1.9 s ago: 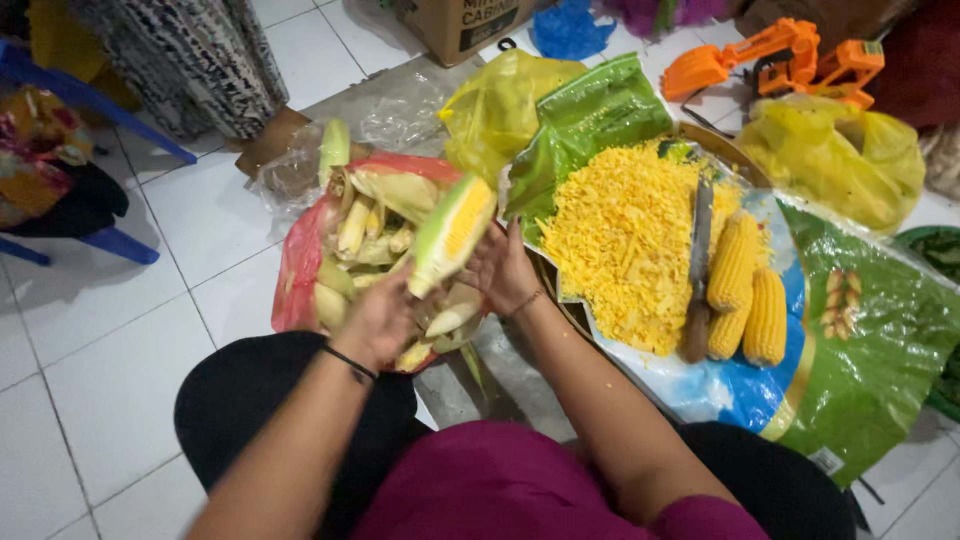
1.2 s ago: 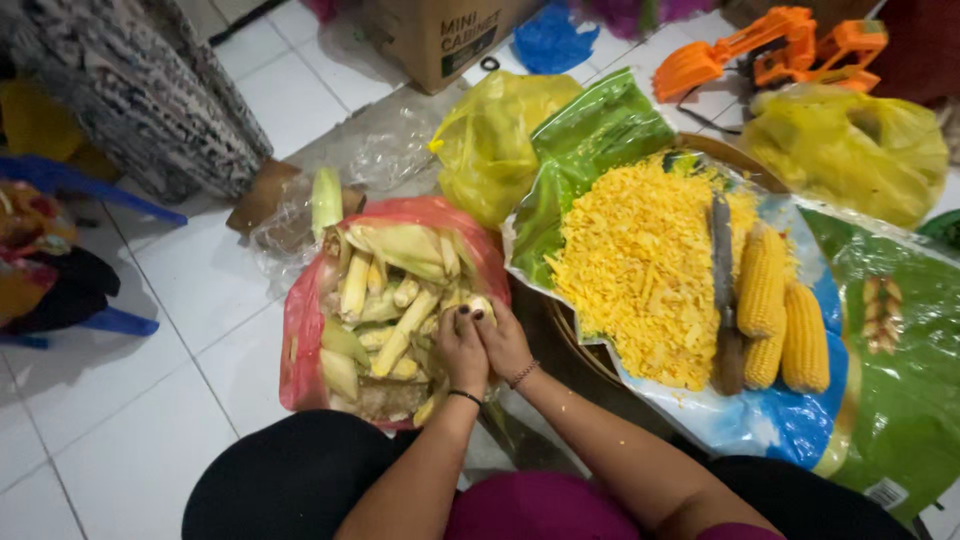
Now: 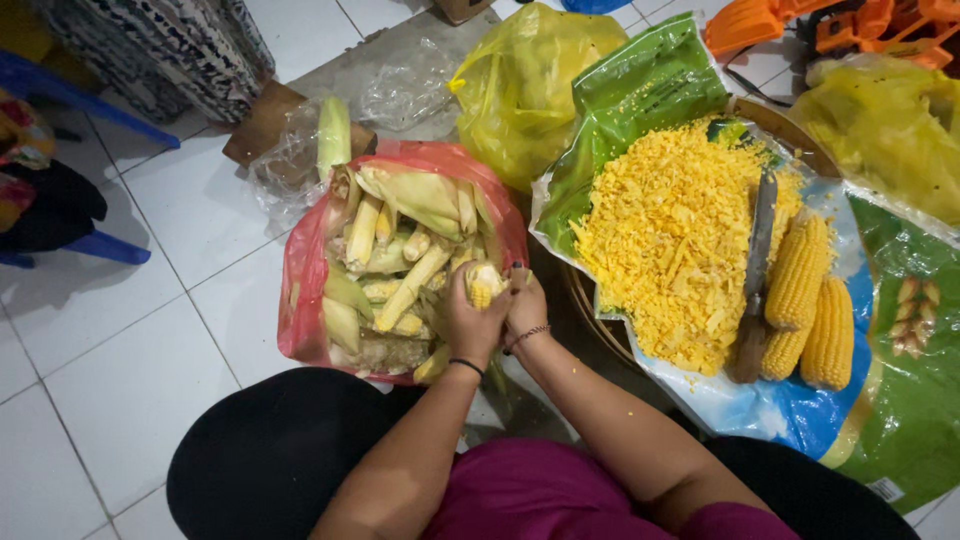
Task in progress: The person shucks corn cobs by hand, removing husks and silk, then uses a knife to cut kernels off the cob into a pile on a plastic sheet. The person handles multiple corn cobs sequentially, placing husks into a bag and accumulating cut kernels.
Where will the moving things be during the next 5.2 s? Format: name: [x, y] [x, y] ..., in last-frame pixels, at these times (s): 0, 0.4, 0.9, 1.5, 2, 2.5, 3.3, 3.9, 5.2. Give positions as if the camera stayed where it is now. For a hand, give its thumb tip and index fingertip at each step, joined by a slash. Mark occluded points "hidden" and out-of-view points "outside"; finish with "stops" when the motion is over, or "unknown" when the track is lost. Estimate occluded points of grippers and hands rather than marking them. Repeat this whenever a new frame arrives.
ear of corn: [483, 288] [477, 282] [470, 290] [444, 284] [450, 272] [468, 281] [466, 289] [451, 259] [459, 259]
left hand: [502, 284]/[473, 264] [487, 268]/[469, 262] [463, 251]/[453, 252] [414, 236]/[417, 238] [419, 227]/[427, 229] [448, 232]/[450, 242] [453, 242]/[442, 250] [463, 253]/[445, 242] [457, 252]/[461, 242]
right hand: [517, 260]/[505, 272] [532, 261]/[516, 273] [549, 262]/[529, 292] [524, 287]/[521, 324] [514, 271]/[504, 286] [469, 248]/[471, 230] [467, 231]/[455, 241] [464, 235]/[458, 240] [476, 235]/[464, 241]

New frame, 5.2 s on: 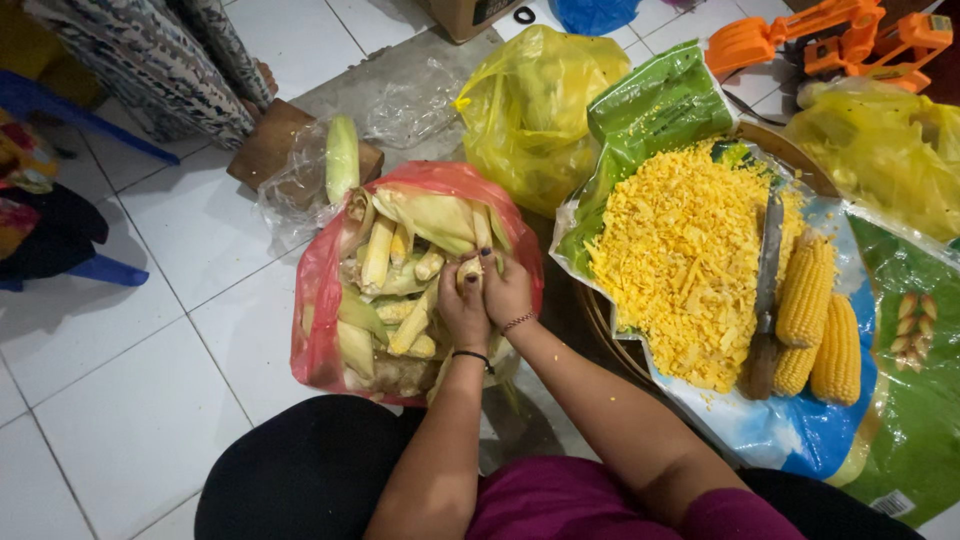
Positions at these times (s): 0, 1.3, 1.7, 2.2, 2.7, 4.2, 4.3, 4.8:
ear of corn: [470, 278] [467, 281] [452, 280] [416, 270] [409, 287] [386, 256] [389, 262] [400, 272]
left hand: [470, 272]/[471, 261] [477, 269]/[463, 264] [448, 261]/[449, 265] [436, 258]/[423, 259] [396, 251]/[394, 249] [397, 252]/[373, 233] [399, 249]/[387, 233] [392, 246]/[401, 243]
right hand: [485, 254]/[473, 259] [491, 253]/[478, 255] [493, 259]/[478, 268] [468, 255]/[457, 263] [456, 273]/[453, 304] [408, 320]/[418, 284] [410, 328]/[421, 288] [418, 339]/[429, 328]

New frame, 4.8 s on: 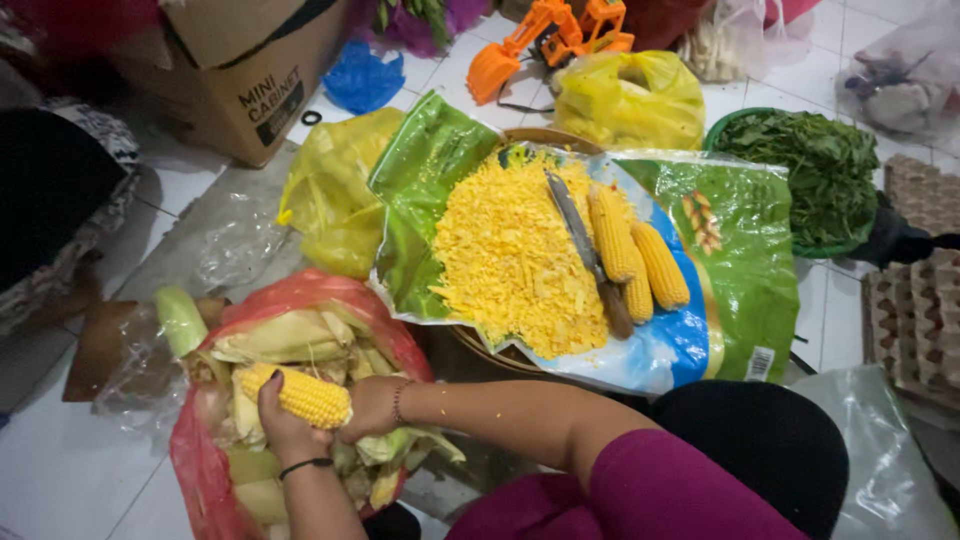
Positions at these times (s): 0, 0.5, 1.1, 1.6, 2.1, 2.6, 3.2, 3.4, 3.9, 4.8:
ear of corn: [295, 396] [305, 392] [252, 392] [259, 384] [315, 335] [361, 337] [376, 349] [352, 393] [344, 387] [327, 390]
left hand: [275, 377]/[285, 369] [256, 365]/[286, 348] [193, 410]/[227, 374] [207, 382]/[222, 358] [284, 360]/[275, 334] [322, 364]/[338, 362] [343, 347]/[303, 336] [357, 372]/[338, 363] [299, 371]/[312, 364] [305, 368]/[299, 364]
right hand: [344, 448]/[353, 430] [370, 474]/[351, 454] [324, 390]/[324, 361] [333, 393]/[336, 337] [302, 353]/[309, 315] [364, 303]/[346, 316] [372, 347]/[366, 318] [372, 375]/[359, 354] [380, 368]/[366, 365] [369, 383]/[372, 378]

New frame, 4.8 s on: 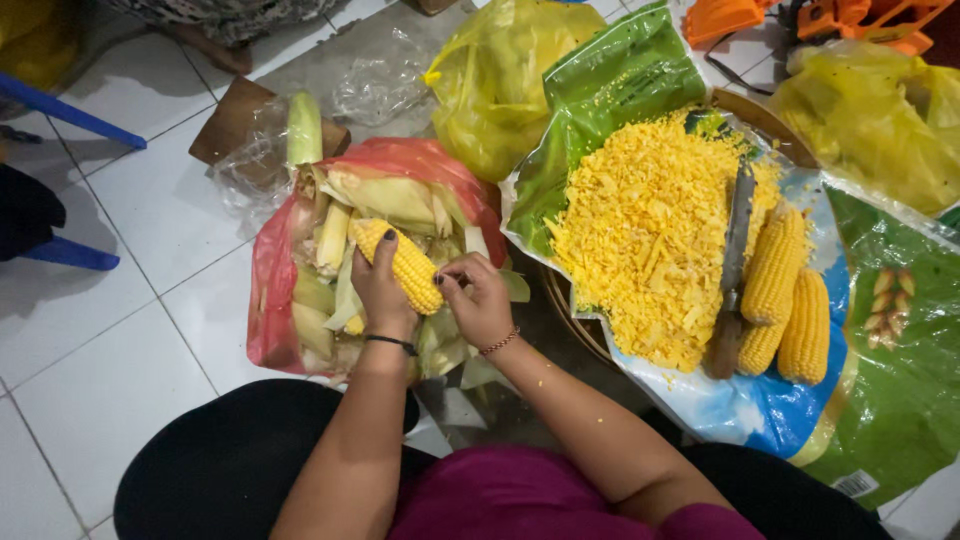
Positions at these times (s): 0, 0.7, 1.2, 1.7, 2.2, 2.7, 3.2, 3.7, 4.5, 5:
ear of corn: [399, 266] [363, 262] [395, 265] [390, 263] [405, 270] [361, 256] [383, 261] [385, 266] [376, 251] [409, 262]
left hand: [391, 235]/[386, 229] [342, 231]/[348, 229] [371, 235]/[361, 221] [377, 231]/[357, 212] [405, 238]/[393, 219] [329, 231]/[329, 216] [365, 231]/[356, 216] [363, 235]/[350, 204] [337, 230]/[325, 212] [375, 228]/[378, 218]
right hand: [440, 280]/[444, 277] [435, 308]/[436, 309] [441, 298]/[442, 273] [445, 297]/[438, 261] [438, 308]/[450, 305] [438, 296]/[443, 293] [434, 291]/[436, 280] [432, 297]/[438, 284] [454, 277]/[446, 241] [448, 274]/[428, 269]

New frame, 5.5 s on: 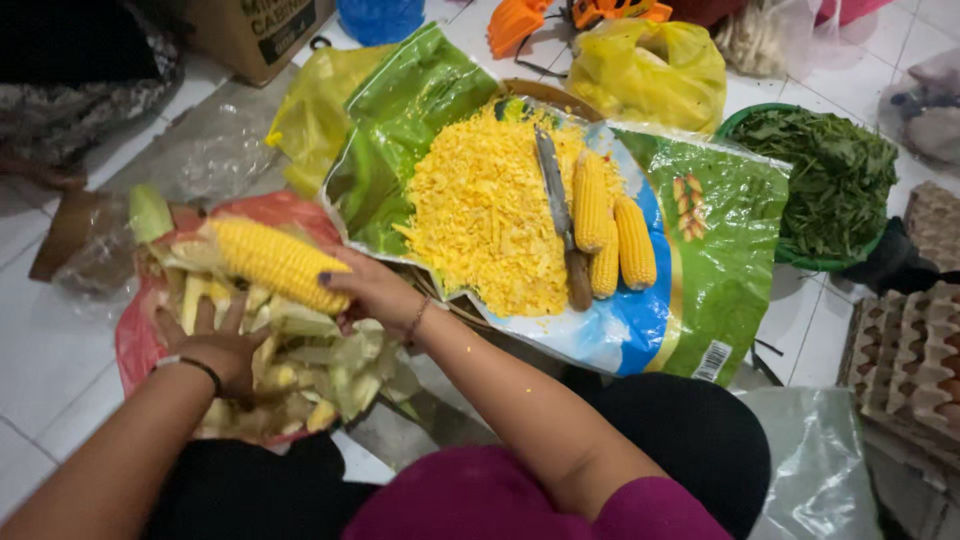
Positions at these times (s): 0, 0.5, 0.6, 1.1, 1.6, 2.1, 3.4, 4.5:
ear of corn: [279, 264] [290, 277] [290, 278] [296, 298] [319, 272] [325, 288] [333, 265] [309, 303]
left hand: [266, 346]/[258, 324] [278, 231]/[274, 228] [262, 225]/[272, 227] [277, 244]/[286, 251] [257, 217]/[294, 241] [290, 265]/[303, 285] [281, 330]/[291, 295] [307, 273]/[308, 261]
right hand: [329, 283]/[318, 266] [305, 296]/[305, 266] [314, 288]/[304, 282] [330, 288]/[313, 288] [339, 286]/[323, 281] [362, 277]/[321, 312] [366, 257]/[331, 292] [356, 335]/[353, 328]

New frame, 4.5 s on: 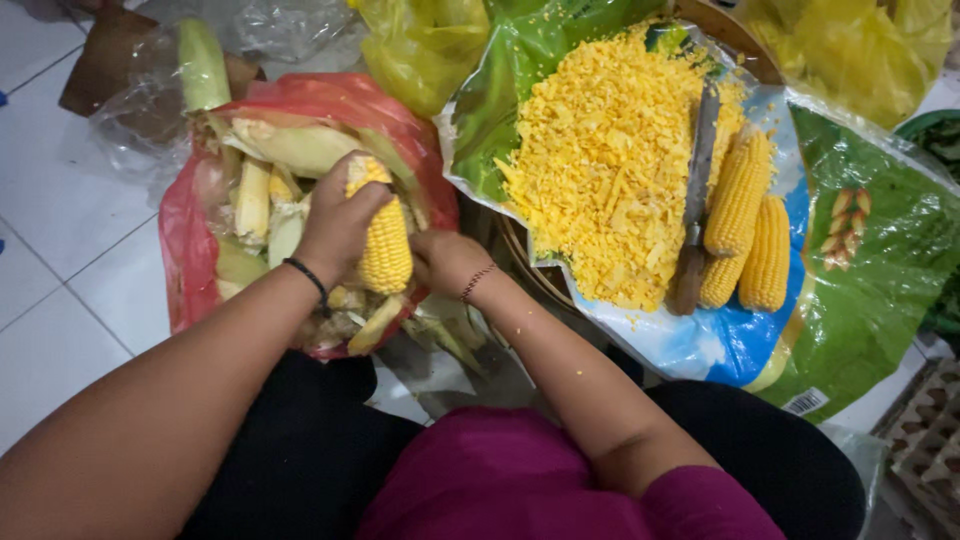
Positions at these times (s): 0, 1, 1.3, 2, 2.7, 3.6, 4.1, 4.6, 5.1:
ear of corn: [379, 225] [402, 205] [406, 191] [352, 173] [447, 239] [541, 329] [558, 329] [563, 296] [553, 289]
left hand: [384, 190]/[386, 175] [356, 158]/[380, 185] [341, 231]/[339, 212] [348, 139]/[320, 125] [424, 206]/[403, 181] [486, 259]/[543, 281] [550, 289]/[544, 270] [565, 293]/[565, 276] [552, 276]/[553, 254]
right hand: [413, 262]/[410, 252] [439, 220]/[391, 237] [426, 217]/[405, 221] [377, 242]/[378, 265] [476, 295]/[475, 229] [586, 329]/[531, 359] [603, 334]/[538, 355] [607, 306]/[556, 318] [565, 327]/[563, 301]

